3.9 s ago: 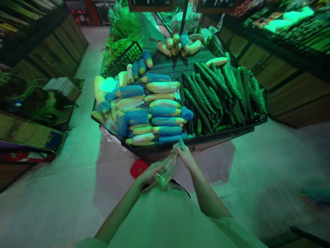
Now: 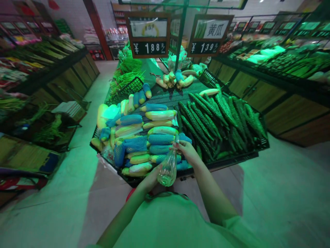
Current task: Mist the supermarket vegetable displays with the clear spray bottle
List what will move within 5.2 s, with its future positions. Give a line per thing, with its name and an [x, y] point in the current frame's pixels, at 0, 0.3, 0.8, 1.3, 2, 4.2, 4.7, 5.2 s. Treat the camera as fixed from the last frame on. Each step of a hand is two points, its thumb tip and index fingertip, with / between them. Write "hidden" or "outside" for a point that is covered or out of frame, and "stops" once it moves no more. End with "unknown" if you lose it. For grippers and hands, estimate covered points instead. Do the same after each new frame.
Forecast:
clear spray bottle: [169, 164] [165, 160] [155, 159] [152, 153] [168, 147] [173, 109] [185, 106] [195, 119]
right hand: [177, 144]/[174, 144] [170, 139]/[168, 137] [156, 138]/[153, 137] [151, 132]/[150, 134] [172, 126]/[168, 126] [169, 91]/[171, 91] [184, 89]/[183, 90] [201, 100]/[198, 101]

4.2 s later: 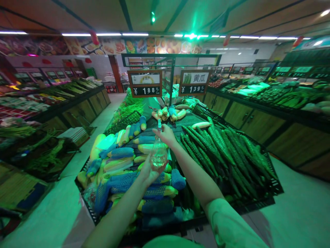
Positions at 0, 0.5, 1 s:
clear spray bottle: [159, 149] [172, 145] [182, 160]
left hand: [154, 153]/[160, 151] [167, 148]/[173, 148] [177, 165]/[184, 165]
right hand: [155, 132]/[158, 130] [170, 128]/[171, 128] [186, 141]/[185, 140]

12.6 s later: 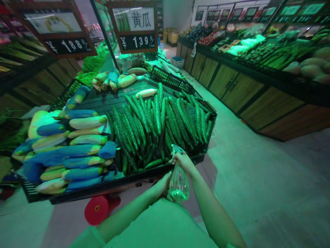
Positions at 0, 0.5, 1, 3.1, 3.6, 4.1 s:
clear spray bottle: [178, 178] [174, 153] [167, 134] [197, 169] [212, 185] [222, 189]
right hand: [176, 156]/[173, 154] [172, 135]/[169, 133] [167, 115]/[165, 114] [195, 147]/[190, 147] [206, 160]/[201, 158] [218, 163]/[215, 162]

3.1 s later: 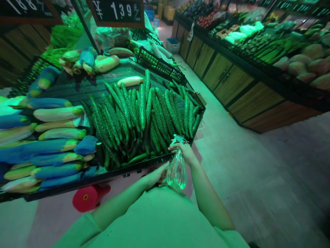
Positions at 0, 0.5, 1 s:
clear spray bottle: [177, 167] [190, 181] [199, 183]
left hand: [167, 164]/[177, 176] [179, 174]/[189, 189] [187, 181]/[198, 190]
right hand: [178, 145]/[173, 144] [187, 157]/[183, 155] [198, 160]/[195, 159]

